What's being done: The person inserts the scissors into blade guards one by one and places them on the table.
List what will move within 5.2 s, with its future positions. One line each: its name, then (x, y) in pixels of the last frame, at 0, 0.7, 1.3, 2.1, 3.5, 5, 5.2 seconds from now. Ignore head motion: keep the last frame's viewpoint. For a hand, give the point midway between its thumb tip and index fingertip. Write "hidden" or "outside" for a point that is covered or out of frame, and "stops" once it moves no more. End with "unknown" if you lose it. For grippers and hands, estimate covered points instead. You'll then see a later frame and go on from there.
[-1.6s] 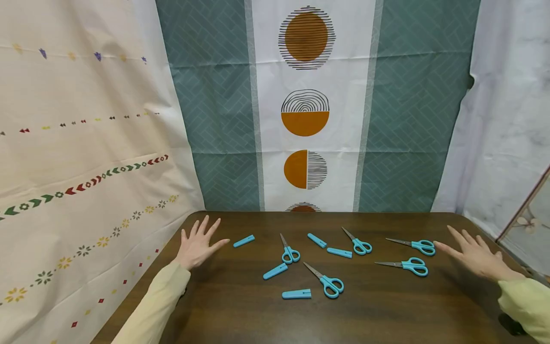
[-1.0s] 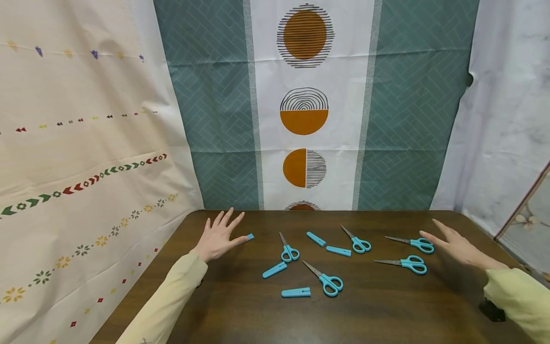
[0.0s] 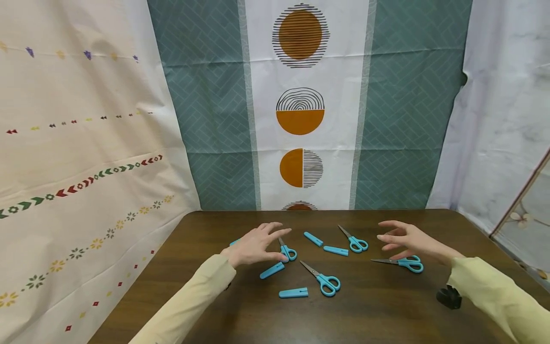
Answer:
scissors with blue handles: (321, 278) (321, 278) (321, 278) (321, 277) (323, 273) (330, 246) (331, 247)
blue plastic blade guard: (293, 292) (293, 292) (293, 292) (295, 291) (295, 287) (300, 272) (297, 269)
left hand: (286, 245) (299, 274) (293, 289) (288, 293) (288, 288) (294, 277) (293, 273)
right hand: (380, 232) (351, 256) (335, 271) (329, 281) (331, 274) (337, 242) (339, 243)

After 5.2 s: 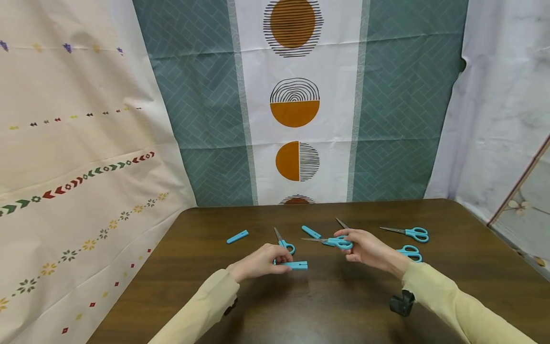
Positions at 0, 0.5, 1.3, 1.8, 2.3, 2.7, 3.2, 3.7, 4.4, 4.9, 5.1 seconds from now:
scissors with blue handles: (328, 242) (326, 240) (336, 232) (340, 229) (342, 229) (342, 229) (340, 229) (340, 226) (337, 225) stops
blue plastic blade guard: (294, 266) (291, 261) (291, 249) (292, 239) (294, 234) (292, 234) (290, 231) (292, 227) (294, 226) (299, 226) (301, 226)
left hand: (290, 270) (287, 266) (287, 254) (288, 244) (291, 236) (290, 232) (292, 233) (294, 230) (296, 228) (301, 228) (303, 228)
right hand: (336, 238) (334, 238) (339, 230) (342, 226) (344, 226) (344, 226) (342, 225) (344, 223) (340, 222) (337, 221) (336, 221)

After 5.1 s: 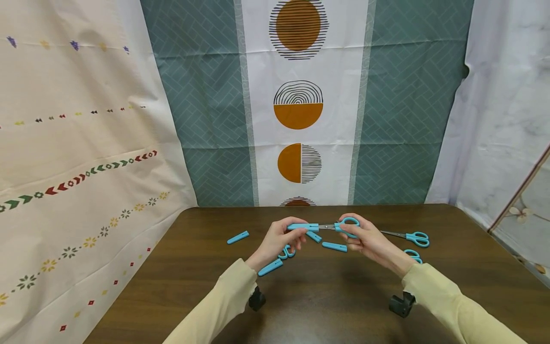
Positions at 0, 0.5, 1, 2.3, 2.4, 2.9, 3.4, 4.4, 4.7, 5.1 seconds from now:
scissors with blue handles: (336, 227) (332, 227) (331, 226) (329, 227) (329, 227) (328, 226) (327, 226) (324, 231) stops
right hand: (338, 224) (335, 223) (334, 222) (331, 224) (331, 224) (330, 222) (328, 222) (326, 227) (325, 227) (322, 229)

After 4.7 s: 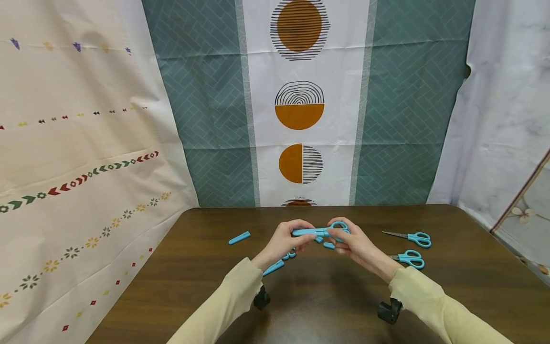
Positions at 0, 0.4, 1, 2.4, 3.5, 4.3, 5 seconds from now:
scissors with blue handles: (325, 232) (323, 234) (315, 235) (292, 237) (263, 234) (238, 232) (227, 232)
blue plastic blade guard: (308, 232) (306, 234) (298, 236) (277, 239) (250, 238) (227, 237) (217, 238)
left hand: (312, 235) (313, 237) (305, 238) (281, 242) (253, 239) (230, 238) (219, 238)
right hand: (327, 228) (324, 229) (315, 230) (317, 231) (352, 233) (384, 236) (400, 245)

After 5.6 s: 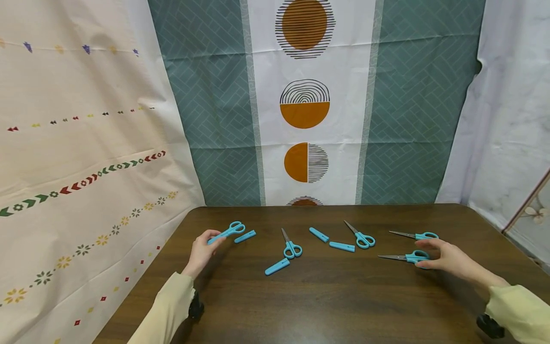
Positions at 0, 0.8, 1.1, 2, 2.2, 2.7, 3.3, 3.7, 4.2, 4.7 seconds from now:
scissors with blue handles: (229, 231) (227, 232) (227, 234) (221, 236) (219, 237) (219, 240) stops
blue plastic blade guard: (218, 237) (218, 238) (217, 238) (213, 239) (212, 240) (213, 245) (216, 245) (217, 246) (213, 253) (213, 253)
scissors with blue handles: (408, 258) (408, 258) (408, 258) (409, 257) (409, 257) (411, 255) (412, 252) (411, 250) stops
left hand: (221, 237) (219, 238) (219, 239) (214, 241) (212, 242) (211, 249) stops
right hand: (414, 254) (418, 260) (416, 260) (416, 260) (416, 260) (418, 257) (417, 250) (416, 246) (417, 245) (418, 240)

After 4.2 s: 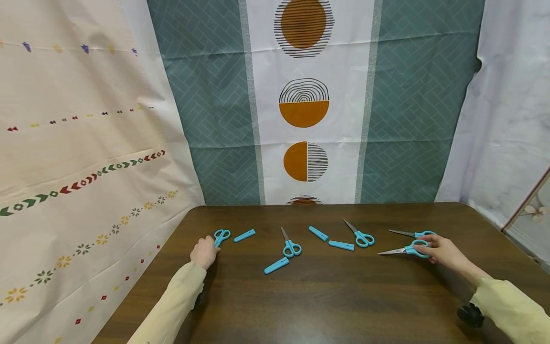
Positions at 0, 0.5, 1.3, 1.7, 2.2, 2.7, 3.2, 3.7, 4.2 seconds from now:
scissors with blue handles: (408, 249) (409, 245) (407, 238) (404, 236) (401, 235) (395, 237) (392, 237) (390, 237) (385, 237)
blue plastic blade guard: (276, 266) (276, 266) (276, 266) (276, 266) (276, 266) (276, 266) (278, 264) (278, 259) (278, 252)
left hand: (211, 249) (212, 248) (243, 240) (264, 245) (275, 254) (278, 263) (275, 266) (274, 262) (279, 253)
right hand: (416, 244) (417, 239) (412, 233) (409, 235) (403, 236) (398, 235) (397, 235) (394, 235) (389, 236)

